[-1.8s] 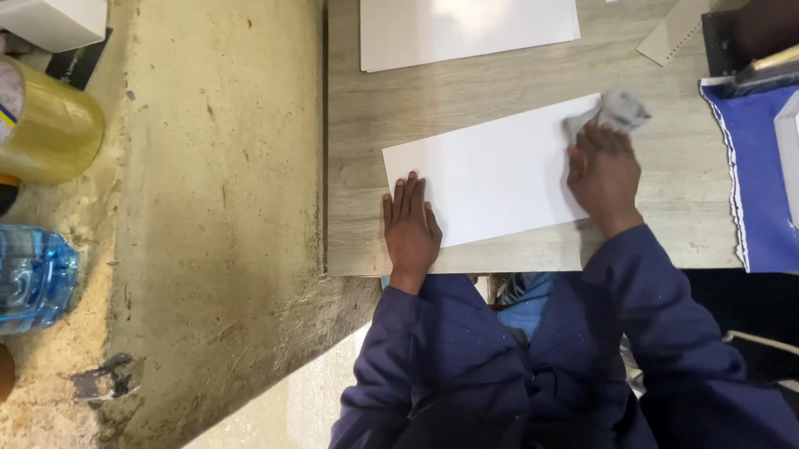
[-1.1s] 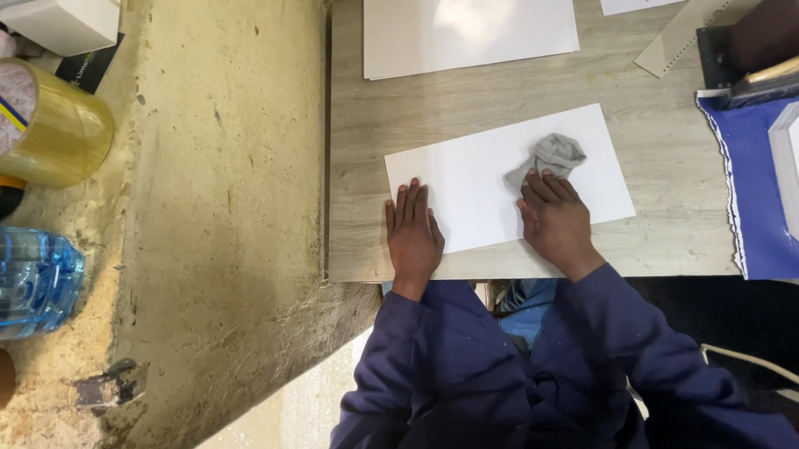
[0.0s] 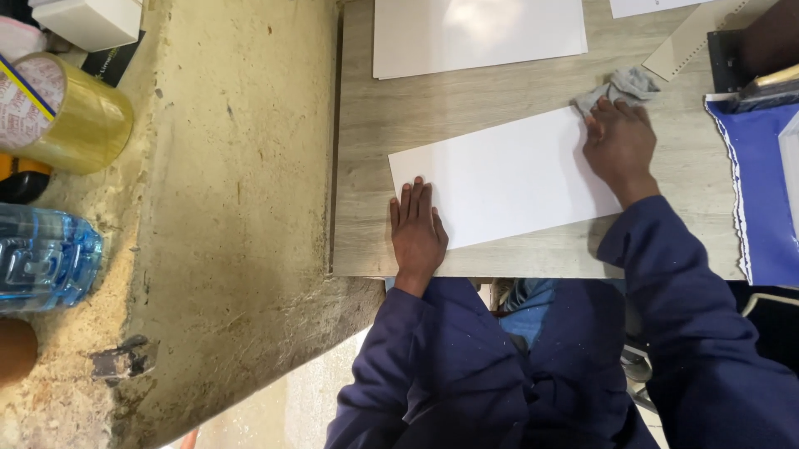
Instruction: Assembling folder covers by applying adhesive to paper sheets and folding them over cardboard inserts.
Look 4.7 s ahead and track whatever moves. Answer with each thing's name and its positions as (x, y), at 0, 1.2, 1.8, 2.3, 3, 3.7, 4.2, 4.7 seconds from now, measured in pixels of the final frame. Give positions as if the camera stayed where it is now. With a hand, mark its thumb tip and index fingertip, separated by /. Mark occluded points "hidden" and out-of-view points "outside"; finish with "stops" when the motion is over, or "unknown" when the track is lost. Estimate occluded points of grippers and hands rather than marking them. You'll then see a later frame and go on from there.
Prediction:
grey cloth: (617, 94) (632, 154) (618, 98) (503, 164) (455, 136) (501, 189) (427, 153) (605, 146)
left hand: (433, 210)/(429, 186) (428, 211)/(431, 186) (429, 212)/(431, 187) (418, 215)/(411, 191) (403, 218)/(389, 191) (401, 217)/(391, 190) (386, 193)/(386, 163) (407, 197)/(406, 177)
right hand: (589, 117)/(592, 109) (607, 188)/(608, 170) (595, 133)/(591, 115) (495, 202)/(492, 188) (443, 174)/(442, 161) (480, 232)/(479, 218) (417, 196)/(411, 181) (584, 182)/(578, 168)

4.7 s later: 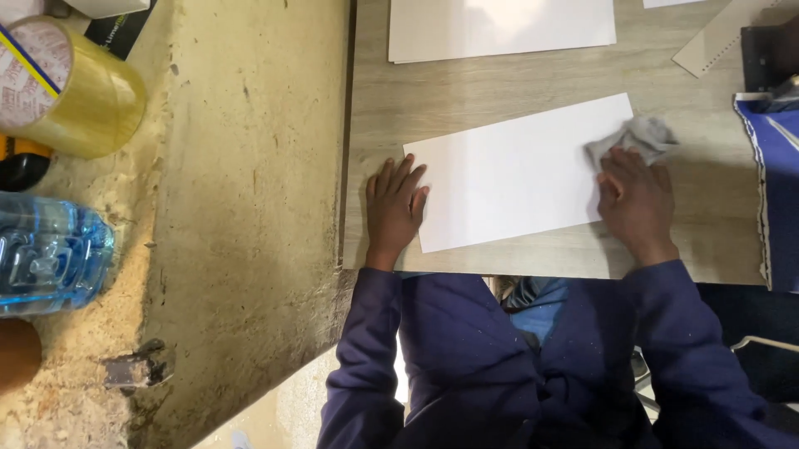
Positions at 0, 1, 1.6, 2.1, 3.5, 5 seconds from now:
grey cloth: (632, 143) (676, 176) (474, 184) (641, 184) (570, 214) (570, 214)
white folder cover with cardboard inserts and open flaps: hidden (630, 54) (630, 54) (630, 54) (626, 48) (572, 23)
left hand: (425, 189)/(424, 168) (431, 192)/(425, 167) (432, 188)/(425, 167) (436, 189)/(426, 167) (444, 213)/(444, 198) (442, 211)/(442, 196)
right hand: (607, 180)/(601, 165) (632, 203)/(638, 182) (458, 226)/(451, 213) (590, 211)/(601, 199) (692, 88)/(713, 86) (633, 37)/(637, 44)

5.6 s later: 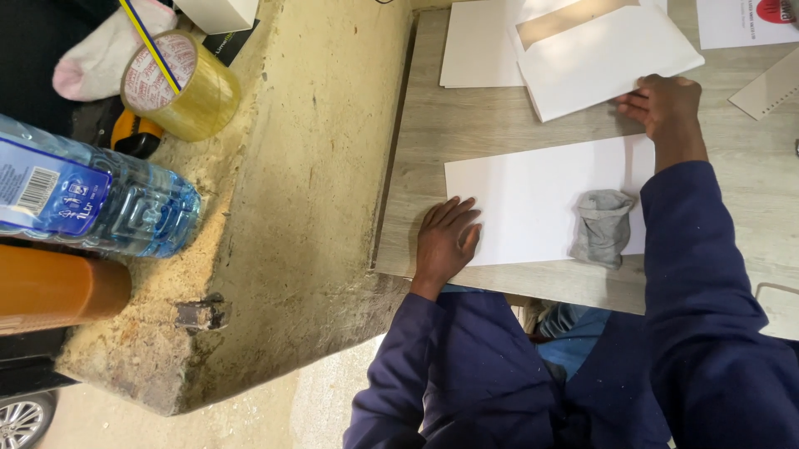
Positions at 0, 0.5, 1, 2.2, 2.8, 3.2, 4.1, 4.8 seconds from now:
grey cloth: (603, 227) (603, 227) (603, 227) (573, 106) (629, 110) (640, 110) (538, 243) (745, 390)
white folder cover with folded edges: (562, 202) (562, 202) (555, 222) (615, 1) (585, 42) (566, 37) (569, 53) (569, 53)
white folder cover with cardboard inserts and open flaps: (603, 47) (743, 179) hidden (762, 252) (762, 252) (762, 252) (762, 252) (770, 258)
left hand: (478, 226)/(479, 213) (481, 229)/(482, 216) (479, 298)/(485, 264) (479, 245)/(480, 234) (477, 244)/(479, 236) (477, 243)/(478, 234) (483, 248)/(480, 238) (580, 333)/(590, 337)
right hand: (642, 79)/(649, 80) outside unknown

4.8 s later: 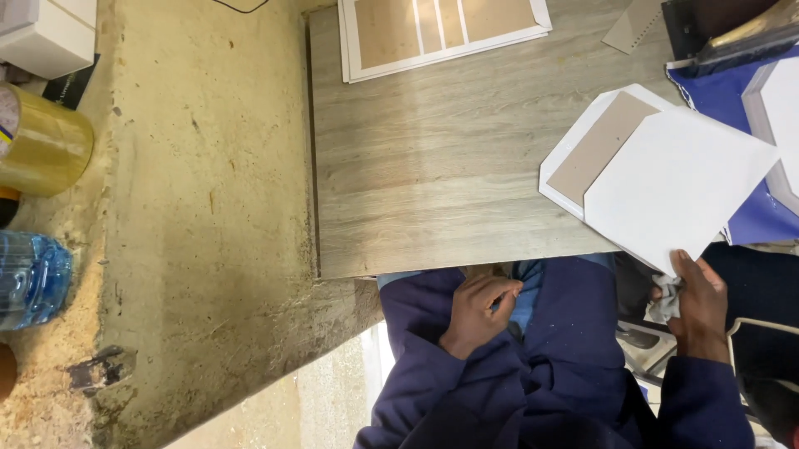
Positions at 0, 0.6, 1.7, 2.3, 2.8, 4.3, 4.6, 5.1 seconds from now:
grey cloth: (665, 299) (640, 362) (492, 91) stops
white folder cover with cardboard inserts and open flaps: (657, 176) (538, 271) (516, 232) (487, 241) (491, 228) (490, 208) (492, 198) (493, 197)
left hand: (513, 286)/(522, 287) (474, 285)/(480, 274) (443, 278)/(448, 254) (377, 266)/(375, 247) (391, 192)/(385, 174) (401, 160)/(399, 153) (397, 161)/(395, 152) (449, 155)/(440, 144)
right hand: (675, 251)/(670, 249) (606, 327)/(597, 316) (605, 189)/(559, 183) (587, 182)/(581, 180) (577, 152)/(571, 148) (563, 153)/(569, 142) (557, 132)/(560, 124) (474, 179)/(484, 135)

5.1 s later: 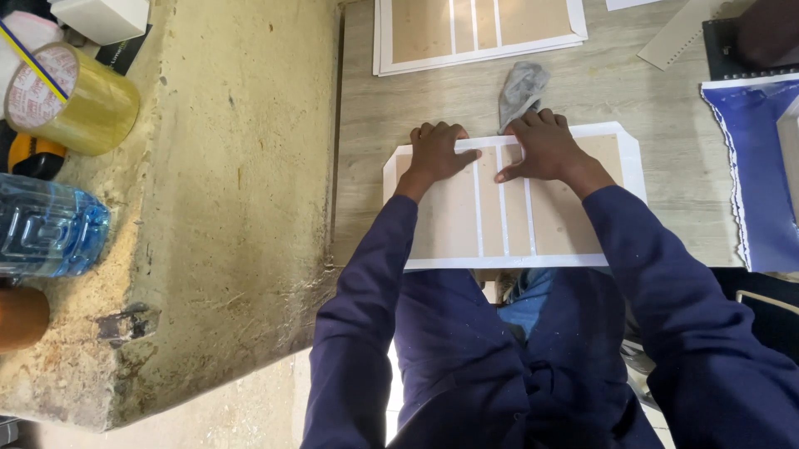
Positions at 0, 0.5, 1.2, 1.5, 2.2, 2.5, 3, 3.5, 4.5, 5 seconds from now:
grey cloth: (521, 92) (521, 92) (521, 92) (521, 92) (521, 92) (521, 92) (521, 92) (521, 92) (525, 121) (543, 118)
left hand: (472, 155)/(464, 143) (483, 167)/(488, 158) (487, 173)/(503, 155) (479, 173)/(497, 158) (445, 168)/(444, 159) (443, 167)/(443, 160) (443, 167)/(443, 163) (443, 166)/(442, 162) (446, 167)/(446, 151) (444, 167)/(444, 155)
right hand: (495, 181)/(509, 138) (501, 177)/(510, 152) (502, 174)/(518, 143) (503, 171)/(530, 144) (512, 170)/(550, 136) (518, 167)/(552, 147) (531, 163)/(581, 137) (559, 129)/(569, 163) (512, 136)/(521, 135) (530, 138)/(538, 135)

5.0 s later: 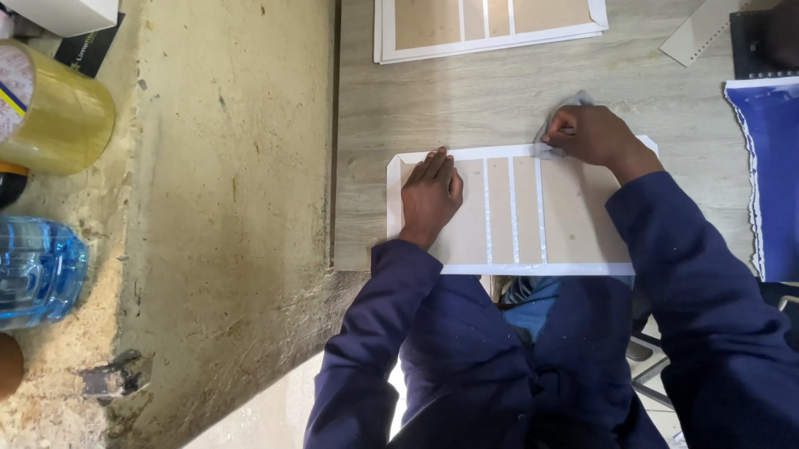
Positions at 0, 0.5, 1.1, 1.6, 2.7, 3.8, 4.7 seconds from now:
grey cloth: (563, 122) (417, 140) (582, 106) (624, 107) stops
white folder cover with cardboard inserts and open flaps: (526, 208) (526, 208) (526, 208) (527, 212) (519, 233) (522, 195) (521, 192)
left hand: (453, 170)/(453, 158) (466, 182)/(459, 192) (479, 204)/(461, 216) (470, 295)/(456, 280) (498, 310)/(470, 275) (408, 157)/(401, 151) (499, 149)/(492, 138)
right hand: (544, 139)/(552, 136) (410, 146)/(416, 145) (590, 91)/(598, 72) (542, 146)/(542, 134) (529, 217)/(536, 213) (633, 135)/(627, 129) (512, 160)/(520, 134)

